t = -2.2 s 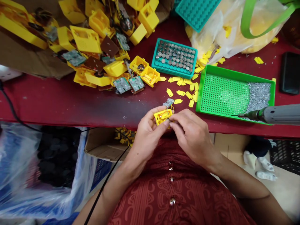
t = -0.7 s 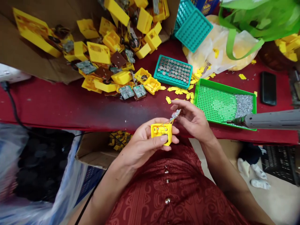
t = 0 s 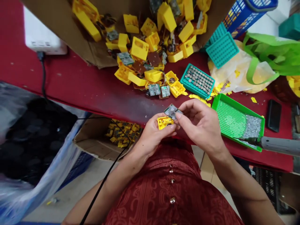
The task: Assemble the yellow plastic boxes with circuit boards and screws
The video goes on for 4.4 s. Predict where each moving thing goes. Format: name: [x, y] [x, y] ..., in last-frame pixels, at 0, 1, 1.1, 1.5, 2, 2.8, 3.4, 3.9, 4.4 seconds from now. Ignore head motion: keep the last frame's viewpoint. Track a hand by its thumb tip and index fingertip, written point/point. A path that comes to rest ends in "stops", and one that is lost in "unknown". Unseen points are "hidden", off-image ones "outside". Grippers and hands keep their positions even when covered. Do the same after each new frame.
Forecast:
yellow plastic box: [165, 122] [166, 123] [166, 125] [169, 126] [174, 128] [168, 127] [172, 128] [174, 128] [176, 126]
small circuit board: [172, 112] [171, 129] [170, 134] [165, 142] [177, 114] [170, 137] [172, 144] [175, 142] [175, 137]
left hand: [179, 125]/[171, 117] [167, 135]/[170, 113] [162, 132]/[171, 113] [177, 131]/[176, 118] [189, 137]/[182, 123] [179, 130]/[174, 117] [182, 129]/[179, 122] [181, 130]/[181, 121] [182, 128]/[181, 119]
right hand: [177, 114]/[179, 112] [176, 135]/[175, 132] [175, 138]/[173, 138] [175, 147]/[171, 148] [184, 115]/[181, 114] [183, 140]/[174, 138] [181, 147]/[173, 150] [185, 145]/[175, 148] [185, 136]/[177, 133]

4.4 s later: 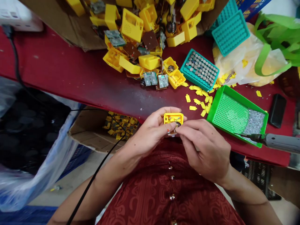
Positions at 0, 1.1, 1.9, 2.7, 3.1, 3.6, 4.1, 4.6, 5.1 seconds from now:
yellow plastic box: [173, 120] [176, 124] [176, 121] [176, 121] [177, 120] [179, 121] [178, 122] [181, 119] [180, 124]
small circuit board: [172, 133] [181, 122] [177, 124] [172, 136] [172, 134] [172, 132] [174, 132] [176, 132] [180, 127]
left hand: [181, 123]/[180, 113] [183, 129]/[183, 110] [181, 130]/[181, 106] [184, 129]/[177, 116] [182, 126]/[179, 115] [178, 122]/[181, 115] [184, 133]/[182, 118] [186, 124]/[185, 115] [185, 128]/[185, 114]
right hand: [183, 132]/[174, 129] [189, 123]/[187, 122] [185, 124]/[183, 123] [182, 143]/[171, 146] [183, 141]/[171, 143] [184, 140]/[175, 141] [181, 144]/[172, 146] [184, 135]/[175, 137] [189, 124]/[184, 122]

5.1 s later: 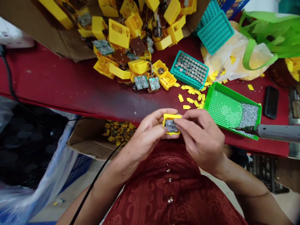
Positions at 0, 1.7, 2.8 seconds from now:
yellow plastic box: [172, 124] [191, 123] [199, 120]
small circuit board: [172, 126] [190, 123] [199, 120]
gray electric screwdriver: [276, 132] outside outside
left hand: [176, 127]/[176, 113] [195, 121]/[194, 111] [203, 120]/[200, 109]
right hand: [181, 123]/[175, 121] outside [297, 101]/[288, 82]

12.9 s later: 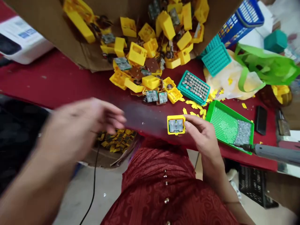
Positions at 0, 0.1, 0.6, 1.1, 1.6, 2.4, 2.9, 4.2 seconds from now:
yellow plastic box: [176, 125] [177, 125] [182, 124] [183, 119] [178, 117] [175, 114] [178, 116] [178, 114]
left hand: [117, 100]/[127, 107] [143, 116]/[151, 122] [188, 130]/[186, 116] [180, 117]/[185, 111] [177, 112]/[179, 108] [181, 116]/[178, 107] [182, 117]/[180, 108] [186, 112]/[180, 108]
right hand: [182, 122]/[179, 117] [184, 123]/[180, 118] [192, 121]/[186, 117] [196, 93]/[189, 93] [193, 88]/[189, 91] [180, 112]/[176, 113] [181, 115]/[184, 117] [212, 104]/[210, 106]

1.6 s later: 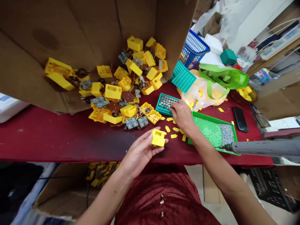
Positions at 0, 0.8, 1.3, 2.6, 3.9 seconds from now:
yellow plastic box: [158, 138] [156, 136] [159, 138] [160, 135] [167, 140]
silver button batteries: hidden hidden hidden [188, 120] [168, 138]
left hand: [156, 135]/[159, 129] [160, 138]/[157, 129] [161, 138]/[160, 129] [166, 132]/[162, 128] [174, 143]/[169, 133]
right hand: [171, 107]/[169, 110] [160, 133]/[157, 134] [162, 135]/[165, 136] [188, 119]/[186, 121] [171, 138]/[170, 142]

